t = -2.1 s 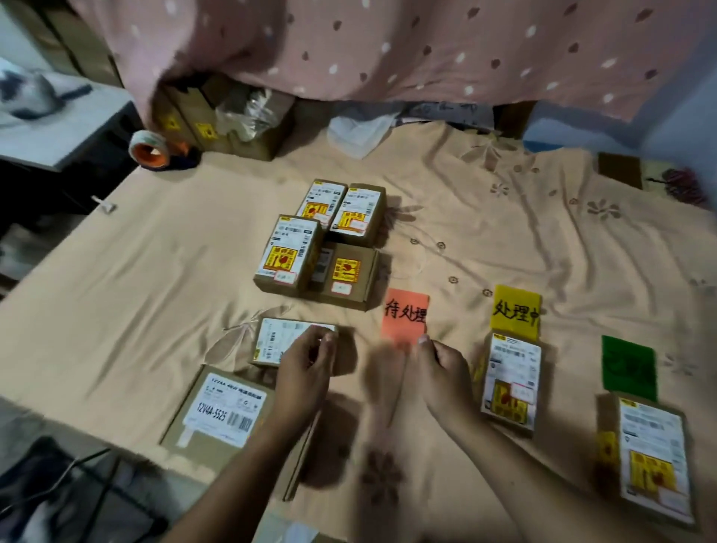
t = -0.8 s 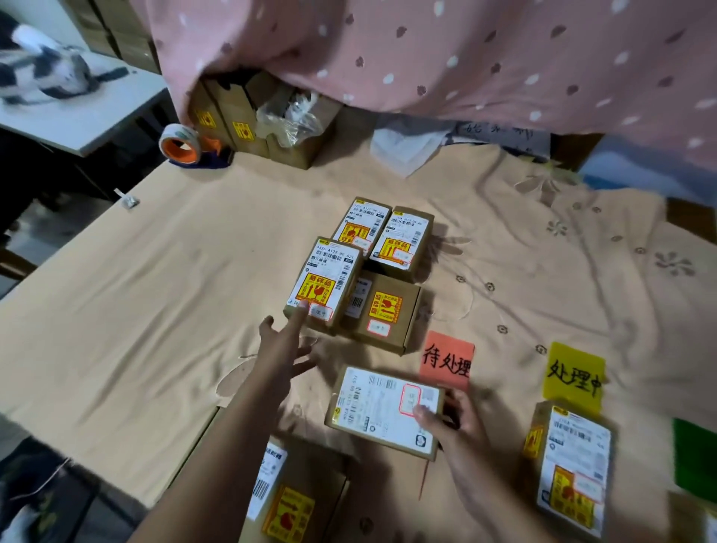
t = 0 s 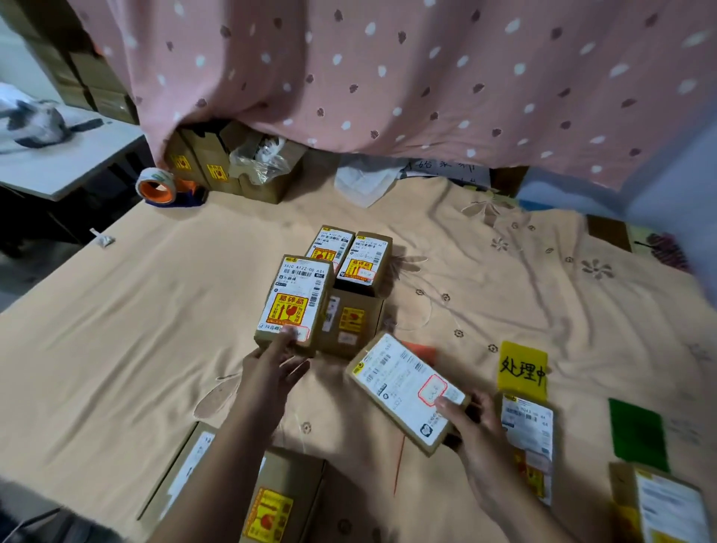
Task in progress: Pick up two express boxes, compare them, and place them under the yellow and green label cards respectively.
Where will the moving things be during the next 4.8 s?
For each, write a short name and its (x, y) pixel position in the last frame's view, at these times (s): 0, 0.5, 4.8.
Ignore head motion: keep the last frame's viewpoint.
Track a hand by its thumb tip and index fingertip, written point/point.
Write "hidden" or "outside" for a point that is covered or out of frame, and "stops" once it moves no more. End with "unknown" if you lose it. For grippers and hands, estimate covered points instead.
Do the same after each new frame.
small box with white shipping label: (407, 391) (554, 374) hidden
small box with fragile sticker: (295, 302) (400, 326) hidden
left hand: (294, 332)/(298, 331) (412, 374)/(379, 334) unknown
right hand: (434, 404)/(448, 392) (539, 402)/(561, 383) unknown

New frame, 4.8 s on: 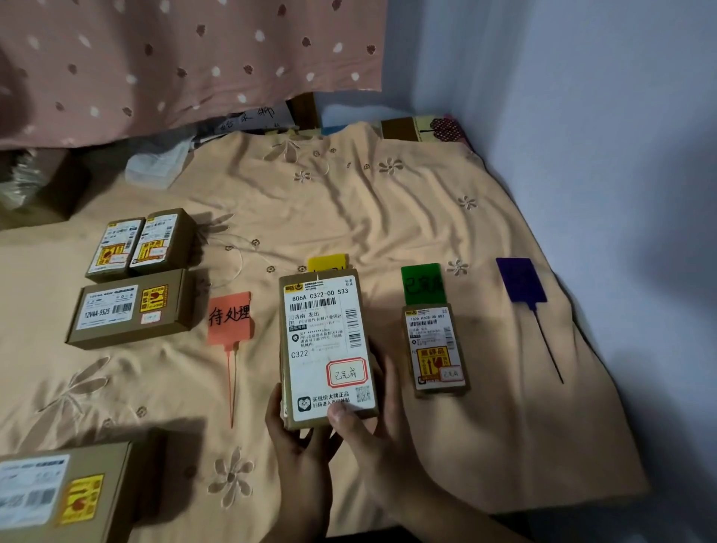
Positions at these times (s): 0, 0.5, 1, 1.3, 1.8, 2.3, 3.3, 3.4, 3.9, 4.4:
small box with white shipping label: hidden hidden (413, 347) (443, 418) (461, 471) (452, 445) (453, 429) stops
small box with fragile sticker: hidden hidden (329, 316) (339, 316) (363, 354) (358, 370) (338, 359) (329, 357) (244, 360) (190, 352)

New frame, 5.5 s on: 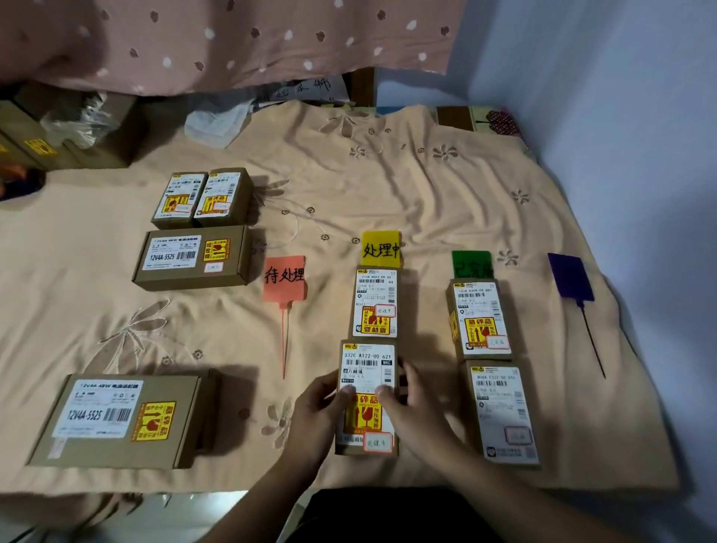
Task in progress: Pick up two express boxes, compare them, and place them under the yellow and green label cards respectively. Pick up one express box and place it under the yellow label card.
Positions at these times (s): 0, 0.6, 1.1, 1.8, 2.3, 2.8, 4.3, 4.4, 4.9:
flat cardboard adapter box: (193, 257) (193, 257) (193, 257) (193, 257) (193, 257) (191, 253) (415, 211) (430, 205) (449, 187)
left hand: (347, 391)/(351, 378) (345, 380)/(376, 380) (349, 372)/(376, 372) (236, 290)/(254, 292) (147, 243)/(142, 247) (149, 258)/(150, 267) (310, 226)/(309, 204) (317, 223)/(316, 199) (315, 215)/(311, 185)
right hand: (374, 384)/(377, 361) (382, 393)/(377, 369) (382, 381)/(383, 362) (312, 285)/(303, 278) (232, 236)/(232, 248) (228, 257)/(232, 252) (518, 200)/(514, 183) (538, 194)/(536, 175) (579, 176)/(577, 155)

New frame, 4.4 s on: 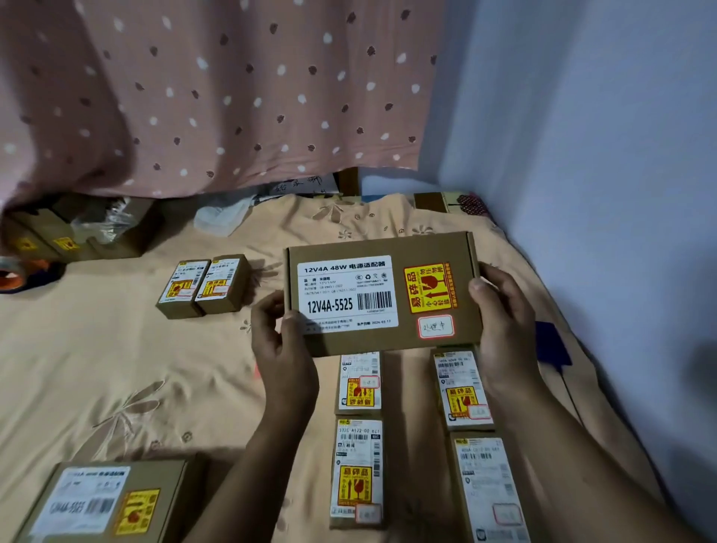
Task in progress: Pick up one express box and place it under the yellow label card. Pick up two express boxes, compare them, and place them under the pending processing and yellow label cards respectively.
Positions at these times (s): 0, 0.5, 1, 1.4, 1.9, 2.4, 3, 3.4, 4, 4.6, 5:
flat cardboard adapter box: (383, 293) (389, 281) (383, 301) (372, 403) (366, 419) stops
small box with fragile sticker: (184, 286) (184, 286) (184, 286) (184, 286) (184, 286) (184, 286) (184, 286) (184, 282) (187, 279) (205, 285) (254, 286)
small box with fragile sticker: (223, 282) (223, 282) (223, 282) (223, 282) (223, 282) (223, 282) (223, 282) (221, 280) (227, 271) (271, 274) (317, 286)
left hand: (292, 312)/(292, 292) (287, 308)/(286, 283) (352, 315)/(298, 280) (339, 370)/(338, 371) (327, 393)/(357, 396) (308, 382)/(309, 372) (183, 315)/(190, 322) (167, 283)/(167, 291) (172, 290)/(165, 287) (211, 312)/(175, 292) (265, 311)/(234, 282)
right hand: (472, 280)/(467, 266) (494, 269)/(491, 253) (456, 337)/(498, 293) (393, 407)/(413, 369) (364, 410)/(396, 389) (371, 379)/(392, 343) (228, 307)/(221, 303) (217, 279)/(229, 275) (221, 281)/(223, 263) (271, 304)/(281, 258) (320, 338)/(345, 265)

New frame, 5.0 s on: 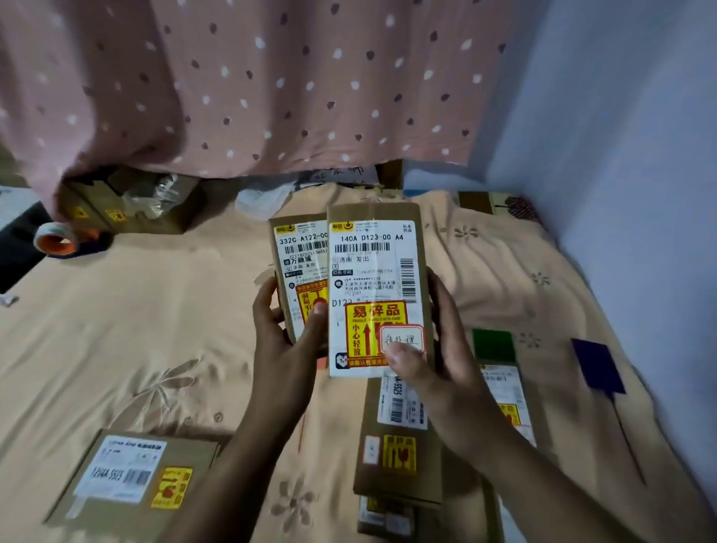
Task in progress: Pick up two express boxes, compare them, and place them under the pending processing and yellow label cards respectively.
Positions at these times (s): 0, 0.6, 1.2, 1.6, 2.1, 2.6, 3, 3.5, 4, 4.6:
small box with fragile sticker: (305, 280) (332, 274) (314, 270) (261, 347) (217, 327) (217, 331) (215, 320) (241, 307) (245, 307) (249, 304)
small box with fragile sticker: (378, 289) (402, 289) (382, 287) (338, 341) (296, 410) (288, 417) stops
red label card: (306, 346) (306, 346) (306, 346) (306, 346) (306, 346) (306, 346) (301, 344) (309, 348) (310, 343) (316, 322)
left hand: (319, 309)/(288, 275) (345, 302)/(326, 277) (325, 300)/(301, 272) (257, 358)/(236, 345) (212, 337)/(197, 329) (210, 340)/(200, 332) (208, 329)/(200, 322) (236, 312)/(228, 302) (239, 313)/(233, 303) (243, 310)/(238, 300)
right hand: (385, 349)/(413, 271) (397, 389)/(440, 279) (375, 374)/(413, 277) (345, 359)/(357, 331) (293, 417)/(300, 409) (269, 418)/(294, 375) (304, 339)/(310, 318) (314, 332)/(310, 311) (321, 321)/(305, 313) (319, 306)/(317, 293)

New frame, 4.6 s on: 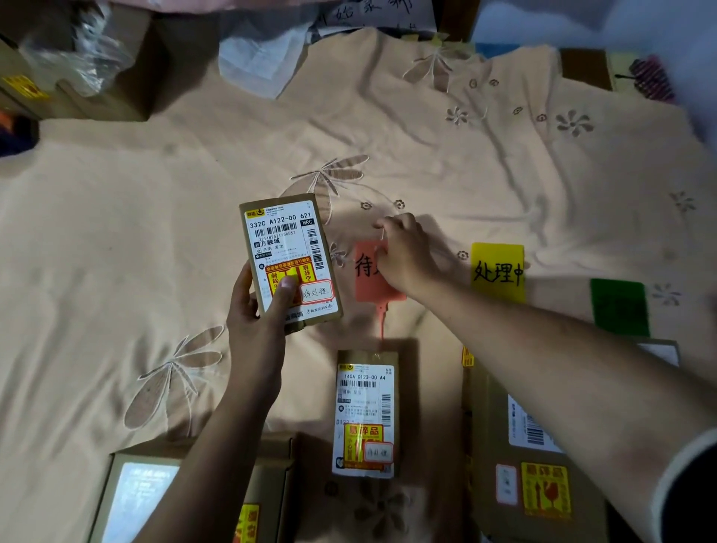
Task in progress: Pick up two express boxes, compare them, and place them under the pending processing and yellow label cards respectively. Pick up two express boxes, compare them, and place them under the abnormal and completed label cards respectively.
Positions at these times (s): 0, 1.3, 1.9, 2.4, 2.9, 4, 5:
small box with fragile sticker: (290, 262) (284, 283) (281, 283) (360, 393) (363, 489) (367, 493) (345, 528)
small box with fragile sticker: (365, 414) (361, 416) (369, 354) (370, 381) stops
wide flat cardboard adapter box: (188, 502) (188, 502) (188, 502) (188, 502) (188, 502) (188, 502) (203, 506)
left hand: (289, 279)/(274, 257) (284, 298)/(261, 267) (283, 299)/(261, 269) (302, 391)/(317, 322) (333, 472)/(345, 436) (340, 449)/(370, 442) outside/(150, 514)
right hand: (382, 249)/(375, 227) (359, 473)/(325, 377) (354, 410)/(344, 315) (407, 317)/(390, 283) (372, 451)/(385, 391) (370, 473)/(380, 434) (168, 488)/(196, 469)

